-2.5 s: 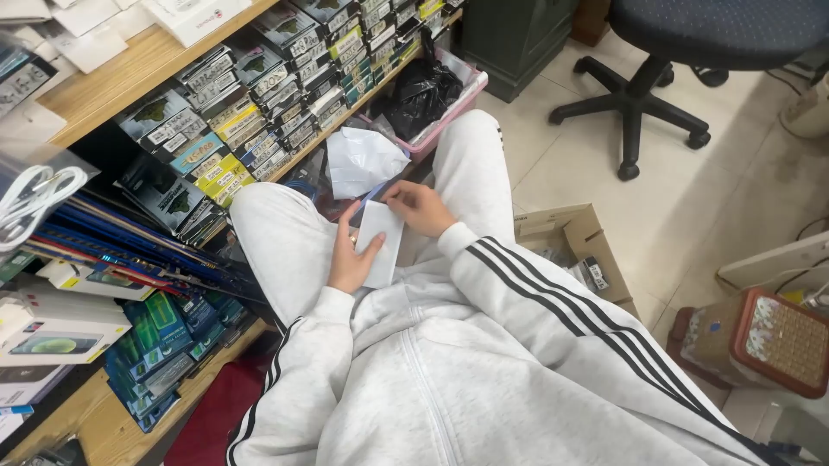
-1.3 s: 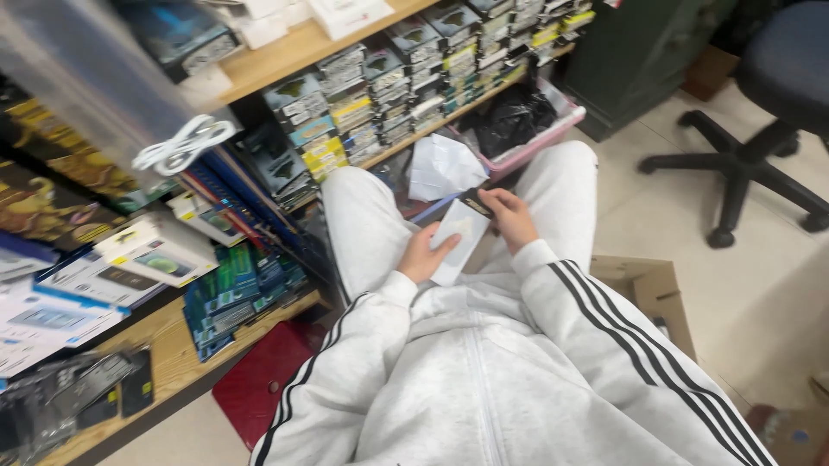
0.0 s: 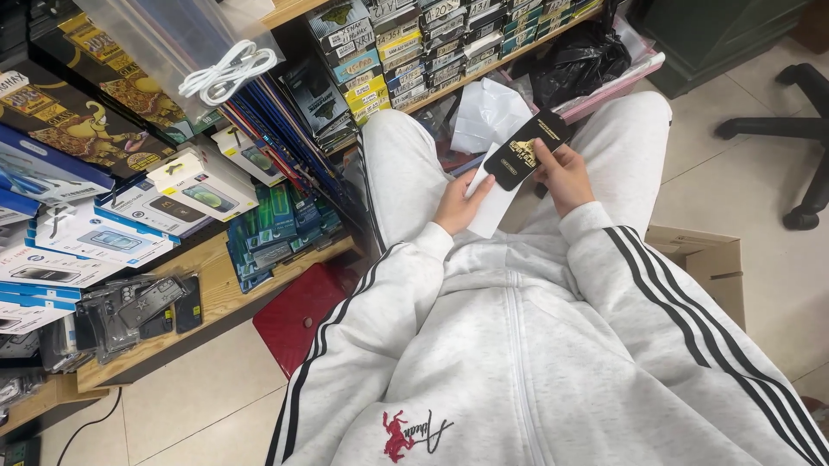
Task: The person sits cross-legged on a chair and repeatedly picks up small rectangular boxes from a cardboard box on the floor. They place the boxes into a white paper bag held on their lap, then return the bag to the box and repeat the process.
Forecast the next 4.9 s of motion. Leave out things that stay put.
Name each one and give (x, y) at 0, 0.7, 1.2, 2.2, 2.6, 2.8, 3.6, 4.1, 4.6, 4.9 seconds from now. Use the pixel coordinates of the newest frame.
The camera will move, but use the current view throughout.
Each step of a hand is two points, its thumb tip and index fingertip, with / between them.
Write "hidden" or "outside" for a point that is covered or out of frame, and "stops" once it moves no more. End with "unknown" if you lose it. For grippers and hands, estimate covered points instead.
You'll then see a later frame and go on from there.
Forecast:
black screen protector with gold logo: (525, 149) (517, 150) (515, 152) (509, 149) (506, 151) (504, 147) (504, 146) (503, 147) (502, 142) (512, 151)
left hand: (497, 173)/(497, 179) (485, 174)/(487, 176) (487, 172)/(489, 175) (480, 173)/(482, 178) (479, 173)/(479, 180) (476, 174)/(479, 178) (476, 172)/(478, 176) (475, 170)/(477, 175) (474, 168)/(475, 170) (485, 169)/(485, 174)
right hand: (536, 141)/(534, 152) (491, 186)/(477, 166) (510, 163)/(514, 127) (503, 173)/(491, 154) (506, 166)/(505, 134) (493, 194)/(479, 171) (493, 188)/(480, 168) (515, 159)/(515, 132) (504, 171)/(492, 170) (531, 149)/(544, 116)

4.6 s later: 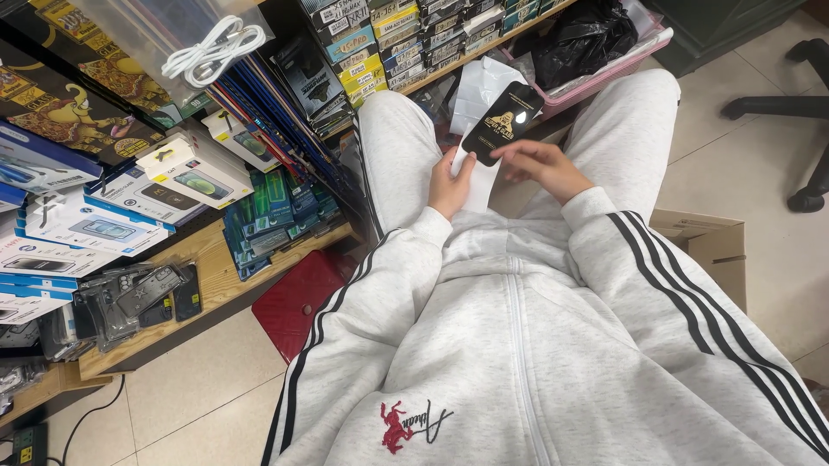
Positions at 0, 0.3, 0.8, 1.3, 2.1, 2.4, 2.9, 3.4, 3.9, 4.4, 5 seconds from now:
black screen protector with gold logo: (503, 123) (513, 132) (518, 134) (517, 134) (500, 126) (501, 125) (504, 129) (513, 135) (514, 133) (515, 130) (550, 116)
right hand: (505, 153)/(492, 152) (533, 129)/(547, 95) (499, 161)/(484, 143) (500, 162)/(493, 133) (491, 169)/(478, 141) (504, 153)/(494, 133) (499, 157)/(493, 125) (529, 134)/(548, 98) (501, 156)/(491, 129) (522, 136)/(522, 125) (558, 118)/(558, 115)

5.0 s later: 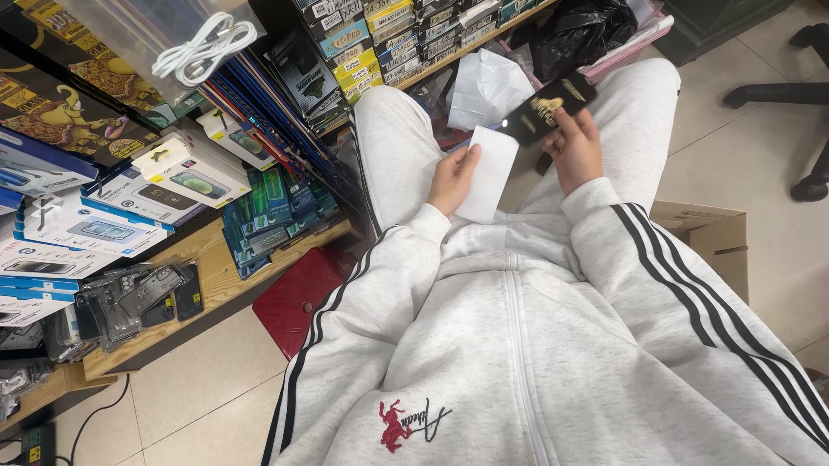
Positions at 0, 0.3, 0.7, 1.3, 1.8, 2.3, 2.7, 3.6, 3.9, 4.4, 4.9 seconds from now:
black screen protector with gold logo: (548, 109) (549, 101) (532, 108) (518, 124) hidden hidden hidden hidden hidden hidden hidden
single white paper sleeve: (486, 175) (489, 177) (489, 177) (491, 177) (480, 176) (476, 178) (481, 180) (476, 184) (475, 184) (483, 179) (507, 190)
stack of white sleeves: hidden hidden hidden hidden hidden (656, 284) (656, 284) (645, 284) (643, 284) (667, 268) (711, 174)
left hand: (476, 148)/(484, 155) (485, 153)/(488, 155) (484, 152)/(488, 155) (487, 151)/(479, 174) (474, 151)/(478, 160) (470, 151)/(462, 173) (480, 152)/(481, 168) (475, 154)/(479, 167) (474, 155)/(478, 166) (491, 173)/(490, 165) (509, 157)/(547, 168)
right hand: (556, 111)/(556, 107) (551, 105)/(555, 105) (540, 113)/(538, 110) (533, 127)/(535, 98) (533, 118)/(524, 118) (729, 201)/(721, 205) (676, 301)/(687, 298) (646, 294)/(672, 292) (645, 304)/(669, 299) (665, 278)/(684, 282) (717, 188)/(711, 194)

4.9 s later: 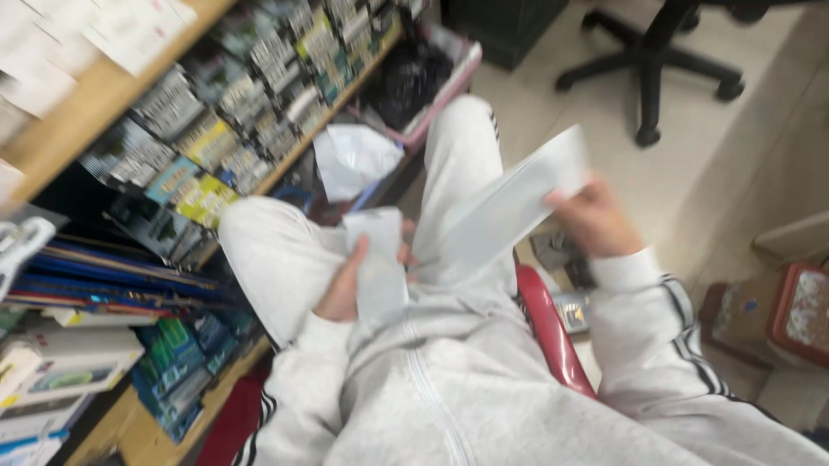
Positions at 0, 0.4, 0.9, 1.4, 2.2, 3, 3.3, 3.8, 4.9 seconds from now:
stack of white sleeves: (512, 207) (404, 288) (376, 285) (379, 292) (393, 295) (287, 221) (268, 232) (277, 228) hidden
small dark screen protector box with label: (607, 259) (607, 259) (598, 254) (588, 261) (509, 163) (387, 194) (376, 234) (372, 239) (381, 221)
left hand: (363, 237)/(408, 227) (398, 270)/(444, 256) (366, 251)/(398, 220) (370, 253)/(391, 221) (399, 255)/(413, 234) (275, 173)/(318, 162) (250, 191)/(251, 167) (288, 190)/(247, 170) (365, 198)/(372, 160)
right hand: (546, 194)/(545, 199) (448, 229)/(429, 216) (590, 261)/(613, 250) (594, 273)/(598, 261) (498, 181)/(496, 147) (363, 222)/(342, 172) (352, 267)/(346, 192) (356, 267)/(349, 199) (360, 237)/(384, 165)

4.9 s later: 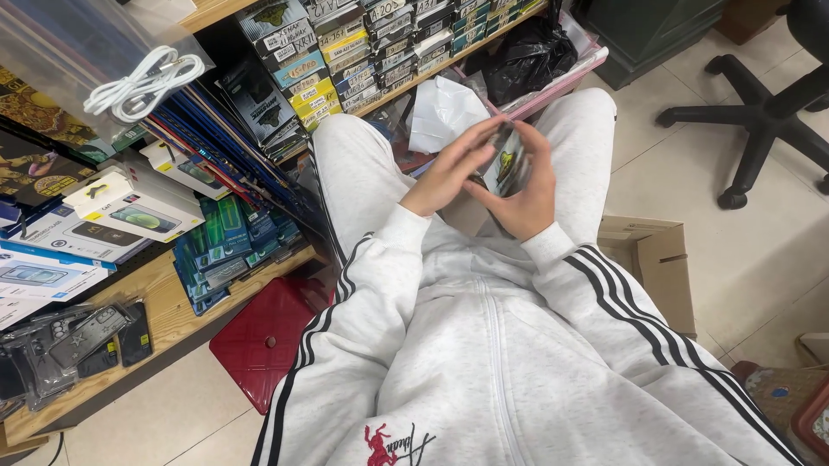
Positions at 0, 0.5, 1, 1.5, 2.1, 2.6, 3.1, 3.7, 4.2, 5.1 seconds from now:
small dark screen protector box with label: (490, 175) (499, 168) (504, 166) (507, 166) (517, 156) (682, 214) (622, 337) hidden hidden hidden
small gray and black screen protector box: (258, 105) (258, 105) (258, 105) (258, 105) (258, 105) (258, 105) (258, 105) (258, 105) (259, 104) (282, 154)
left hand: (495, 144)/(507, 113) (483, 147)/(507, 113) (486, 154)/(506, 118) (496, 154)/(516, 114) (479, 140)/(490, 115) (424, 156)/(438, 163) (427, 161)/(437, 168) (439, 170)/(445, 170) (276, 131)/(291, 131) (299, 194)/(316, 193)
right hand: (463, 183)/(521, 120) (466, 179)/(516, 129) (469, 175)/(514, 134) (472, 174)/(516, 131) (474, 173)/(542, 113) (643, 217)/(710, 186) (580, 329)/(578, 306) (568, 303)/(568, 288) (606, 306)/(607, 300) (533, 155)/(531, 147)

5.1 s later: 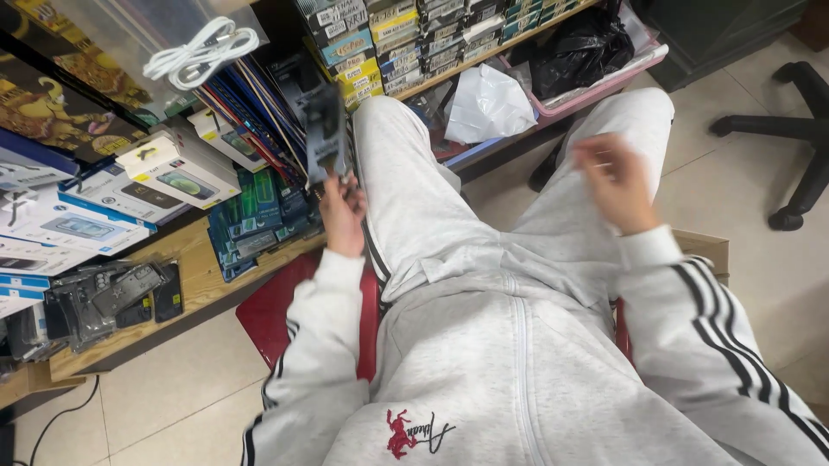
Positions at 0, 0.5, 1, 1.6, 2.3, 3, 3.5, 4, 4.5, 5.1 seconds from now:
small gray and black screen protector box: (325, 132) (404, 172) (562, 134) (575, 126) (675, 285) (685, 324) (691, 325) (699, 326) stops
stack of translucent white sleeves: hidden hidden hidden (493, 155) (487, 173) (488, 199) (497, 191) (499, 183) (503, 186) (498, 192)
left hand: (337, 174)/(353, 174) (401, 213)/(408, 230) (499, 156)/(500, 147) (511, 152)/(507, 152) (486, 144)/(493, 141) (504, 190)/(515, 183) (497, 166)/(528, 170) (502, 165)/(482, 161) (498, 147)/(511, 152) (514, 171)/(505, 169)
right hand: (580, 154)/(579, 146) (419, 149)/(428, 166) (562, 124)/(553, 129) (559, 129)/(578, 117) (686, 277)/(678, 281) (709, 343)/(692, 337) (730, 201)/(731, 202) (540, 143)/(552, 126) (550, 136)/(552, 134) (524, 154)/(529, 145)

